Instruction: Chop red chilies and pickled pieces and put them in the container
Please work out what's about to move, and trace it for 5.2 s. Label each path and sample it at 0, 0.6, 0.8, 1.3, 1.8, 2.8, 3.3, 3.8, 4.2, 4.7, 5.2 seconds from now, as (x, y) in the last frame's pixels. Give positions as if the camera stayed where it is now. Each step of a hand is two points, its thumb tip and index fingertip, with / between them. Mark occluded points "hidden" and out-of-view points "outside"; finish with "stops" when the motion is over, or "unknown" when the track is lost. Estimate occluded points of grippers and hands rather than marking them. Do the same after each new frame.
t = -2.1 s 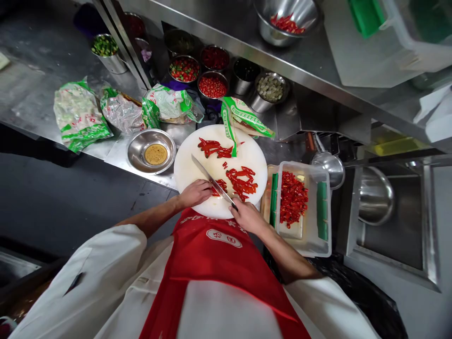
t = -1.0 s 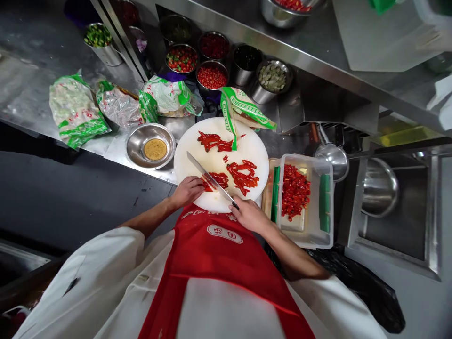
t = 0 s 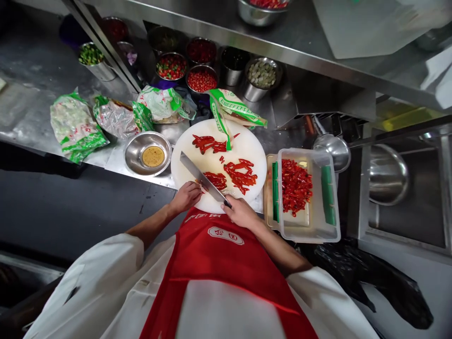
steel cleaver with black handle: (206, 182) (224, 211) (212, 201) (234, 181) (233, 181) (216, 171) (210, 167) (206, 167) (203, 173) (205, 178) (209, 187)
bunch of red pickled chilies: (208, 144) (215, 145) (206, 139) (202, 153) (204, 161) (209, 174) (208, 174) (209, 172) (206, 171) stops
left hand: (202, 194)/(204, 194) (209, 148)/(213, 141) (200, 142)/(203, 136) (196, 162)/(196, 160) (206, 170)/(207, 156) (204, 180)/(207, 179) (204, 181)/(207, 180) (204, 182)/(206, 180) (201, 181)/(204, 180) (199, 182)/(201, 181) (196, 184)/(199, 182)
right hand: (223, 205)/(223, 205) (250, 233)/(246, 232) (235, 222)/(233, 221) (241, 208)/(239, 206) (240, 208)/(238, 207) (227, 198)/(227, 197) (224, 195)/(224, 194) (220, 194)/(221, 193) (219, 198)/(219, 196) (219, 203)/(220, 201) (221, 209)/(221, 207)

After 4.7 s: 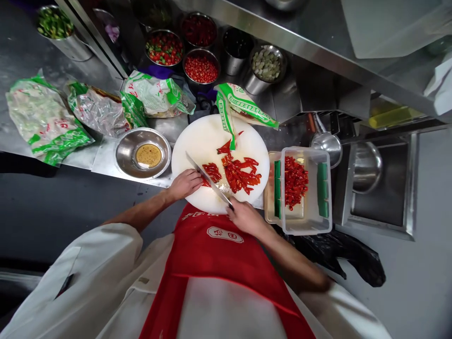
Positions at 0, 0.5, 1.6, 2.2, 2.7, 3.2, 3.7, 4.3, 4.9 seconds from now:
steel cleaver with black handle: (210, 182) (214, 191) (224, 184) (250, 199) (233, 183) (228, 183) (227, 185) (214, 180) (197, 173)
few whole red pickled chilies: (225, 147) (225, 147) (225, 147) (232, 139) (196, 148) (208, 175) (209, 175) (207, 173) (202, 175)
left hand: (202, 185)/(204, 183) (199, 187)/(201, 185) (192, 190)/(193, 187) (223, 146)/(227, 140) (189, 155)/(194, 151) (202, 179)/(205, 177) (206, 180)/(209, 178) (202, 180)/(204, 180) (195, 181)/(198, 179)
right hand: (227, 207)/(226, 204) (229, 213)/(228, 211) (239, 212)/(239, 213) (267, 233)/(265, 234) (243, 207)/(240, 207) (242, 207)/(240, 205) (246, 211)/(244, 210) (231, 202)/(231, 201) (220, 197)/(220, 196)

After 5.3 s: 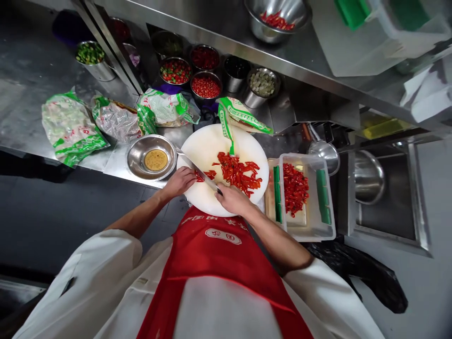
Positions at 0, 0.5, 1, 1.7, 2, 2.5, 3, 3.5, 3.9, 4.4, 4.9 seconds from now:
steel cleaver with black handle: (201, 173) (206, 175) (207, 169) (267, 207) (253, 205) (233, 209) (314, 221) (339, 224) (275, 197) (251, 178) (247, 184)
pile of chopped red chilies: (239, 173) (239, 173) (239, 173) (237, 170) (236, 170) (233, 170) (313, 183) (299, 191) stops
left hand: (196, 179)/(198, 179) (192, 181)/(194, 179) (190, 176)/(193, 174) (246, 190)/(243, 170) (254, 193)/(250, 174) (242, 184)/(239, 178) (332, 199)/(326, 188) (282, 161)/(280, 157) (243, 169)/(240, 166) (245, 169)/(244, 154) (254, 166)/(252, 163)
right hand: (218, 195)/(218, 194) (222, 201)/(223, 200) (219, 198)/(220, 198) (266, 232)/(266, 233) (251, 228)/(253, 227) (229, 232)/(232, 228) (301, 245)/(301, 244) (332, 255)/(332, 250) (275, 215)/(277, 220) (246, 194)/(252, 197) (244, 201)/(244, 202)

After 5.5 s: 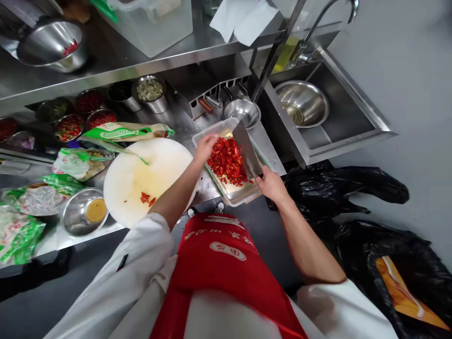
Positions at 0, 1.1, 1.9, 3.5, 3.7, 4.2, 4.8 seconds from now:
steel cleaver with black handle: (249, 155) (181, 201) (167, 215) (194, 188) (194, 192) (132, 220) (189, 192)
left hand: (215, 136)/(217, 137) (169, 192)/(166, 183) (172, 193)/(171, 183) (92, 230)/(87, 236) (91, 234)/(84, 242) (85, 236)/(83, 239) (85, 235)/(83, 242)
right hand: (257, 177)/(257, 175) (181, 219)/(189, 220) (169, 229)/(176, 231) (198, 201)/(207, 205) (197, 204)/(206, 210) (139, 231)/(146, 235) (191, 206)/(200, 213)

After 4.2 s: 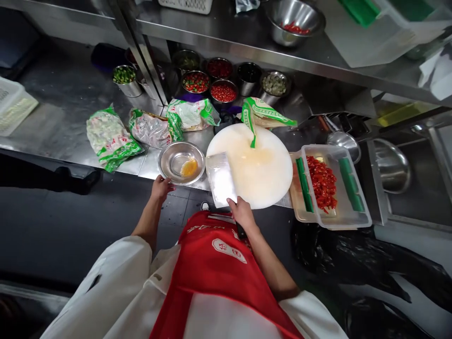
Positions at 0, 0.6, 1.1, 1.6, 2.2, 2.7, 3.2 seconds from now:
steel cleaver with black handle: (223, 186) (285, 190) (228, 179) (285, 185) (224, 176) (282, 173) (226, 163)
right hand: (228, 199)/(232, 205) (284, 203)/(288, 214) (233, 191)/(239, 197) (283, 196)/(287, 207) (230, 183)/(236, 189) (284, 184)/(288, 195) (233, 172)/(238, 177)

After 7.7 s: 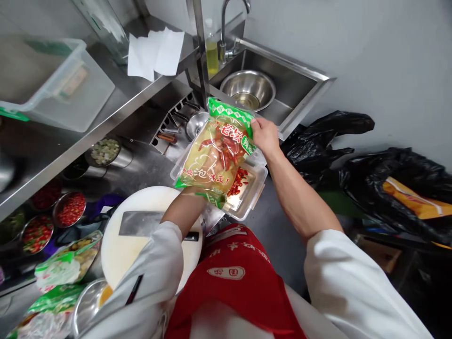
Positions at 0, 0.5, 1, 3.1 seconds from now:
green and clear bag of pickled chilies: (218, 153) (216, 158) (233, 135) outside
right hand: (250, 116)/(249, 129) (244, 120)/(244, 132) (268, 88)/(264, 103) unknown

